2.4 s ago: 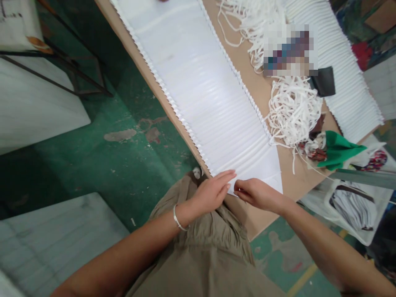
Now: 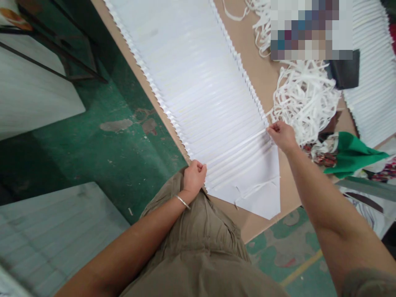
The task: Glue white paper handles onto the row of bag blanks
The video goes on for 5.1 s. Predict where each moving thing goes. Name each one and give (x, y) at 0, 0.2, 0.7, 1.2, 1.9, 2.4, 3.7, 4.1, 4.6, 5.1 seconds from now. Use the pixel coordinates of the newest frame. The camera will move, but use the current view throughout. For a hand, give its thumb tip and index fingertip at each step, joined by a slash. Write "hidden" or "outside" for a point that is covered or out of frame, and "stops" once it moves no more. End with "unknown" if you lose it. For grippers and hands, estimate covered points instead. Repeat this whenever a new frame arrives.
white paper handle strip: hidden hidden hidden (280, 120) (295, 146) (261, 201) (238, 144) (238, 141) (236, 142) (232, 142)
left hand: (204, 166)/(203, 171) (204, 166)/(202, 170) (204, 167)/(201, 169) (199, 169)/(197, 169) (213, 171)/(213, 170) (259, 203)/(265, 205) (202, 162)/(201, 166) (202, 162)/(201, 166) (201, 161)/(200, 165) (201, 161)/(198, 163)
right hand: (268, 129)/(269, 131) (266, 130)/(267, 131) (275, 126)/(275, 127) (280, 114)/(278, 113) (295, 139)/(293, 144) (262, 204)/(262, 210) unknown

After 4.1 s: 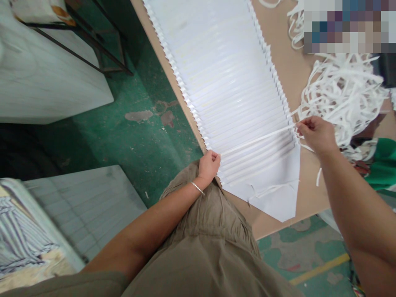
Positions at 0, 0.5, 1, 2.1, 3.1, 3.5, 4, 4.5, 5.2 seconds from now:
white paper handle strip: hidden hidden hidden (322, 163) (299, 127) (256, 147) (254, 135) (253, 134) (250, 132)
left hand: (219, 156)/(218, 160) (218, 156)/(217, 159) (218, 156)/(215, 157) (247, 173)/(253, 169) (245, 158)/(245, 162) (220, 160)/(218, 163) (217, 151)/(216, 155) (216, 150)/(215, 154) (215, 150)/(213, 152)
right hand: (297, 127)/(299, 127) (294, 124)/(296, 125) (286, 124)/(286, 125) (313, 173)/(314, 178) (303, 124)/(302, 125) (293, 134)/(294, 138) (294, 124)/(296, 125) (292, 120)/(295, 122) (284, 119)/(285, 120)

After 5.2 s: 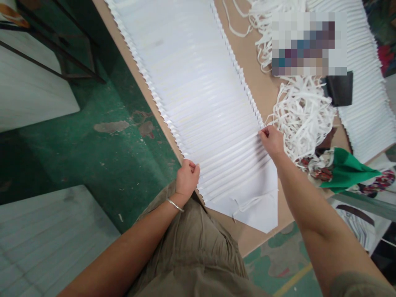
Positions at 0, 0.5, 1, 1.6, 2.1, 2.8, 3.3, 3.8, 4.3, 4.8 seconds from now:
white paper handle strip: hidden hidden hidden (238, 200) (228, 162) (232, 148) (232, 144) (229, 144) (227, 144) (226, 147)
left hand: (197, 167)/(195, 168) (193, 171)/(190, 169) (200, 185)/(201, 184) (217, 195)/(217, 199) (197, 171)/(195, 177) (196, 163)/(195, 166) (196, 162)/(194, 166) (195, 162)/(193, 164) (196, 162)/(193, 163) (195, 170)/(196, 167)
right hand: (261, 133)/(261, 134) (270, 123)/(270, 127) unknown

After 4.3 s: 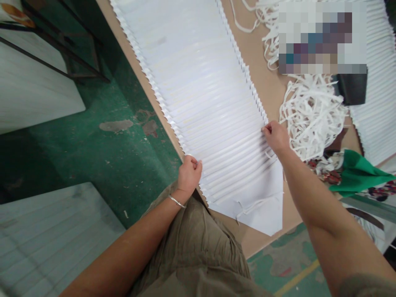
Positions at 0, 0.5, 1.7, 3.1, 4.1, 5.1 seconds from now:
white paper handle strip: hidden (275, 158) (234, 145) (228, 141) (231, 144) (231, 144)
white paper handle strip: hidden hidden hidden hidden (255, 177) (228, 146)
left hand: (199, 163)/(197, 164) (198, 172)/(199, 168) (196, 159)/(196, 163) (196, 158)/(193, 160) (237, 184)/(244, 181) (193, 157)/(192, 161)
right hand: (265, 129)/(266, 130) (270, 160)/(271, 160) (275, 135)/(277, 136) (262, 125)/(263, 126) (270, 178)/(269, 181) (266, 135)/(271, 137)

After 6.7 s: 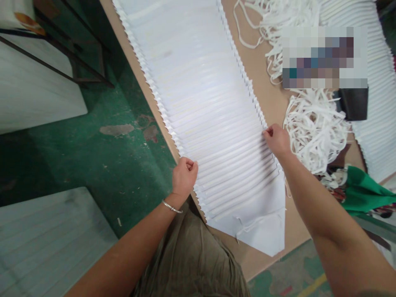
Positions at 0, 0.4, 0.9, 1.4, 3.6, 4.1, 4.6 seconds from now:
white paper handle strip: hidden hidden (282, 149) hidden (228, 143) stops
left hand: (195, 164)/(192, 167) (192, 171)/(189, 169) (199, 177)/(198, 176) (210, 181)/(210, 178) (192, 160)/(191, 163) (192, 159)/(189, 162) (192, 159)/(189, 161)
right hand: (267, 132)/(268, 133) (284, 131)/(286, 133) (282, 143)/(279, 139) unknown

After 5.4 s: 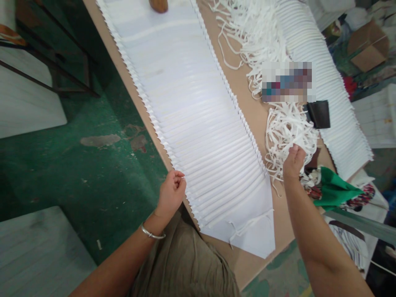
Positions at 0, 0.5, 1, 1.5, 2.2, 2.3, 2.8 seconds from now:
white paper handle strip: hidden (272, 157) (270, 155) (222, 189) (216, 170) (217, 165) (222, 149)
left hand: (185, 181)/(183, 177) (201, 184)/(200, 184) (211, 187)/(211, 191) (223, 185)/(221, 194) (178, 178)/(175, 182) (180, 175)/(178, 179) (183, 165)/(183, 170)
right hand: (295, 149)/(291, 147) (265, 156)/(263, 155) (265, 142)/(269, 138) (224, 194)/(218, 190) (250, 164)/(255, 169) (250, 157)/(257, 161) (256, 138)/(256, 140)

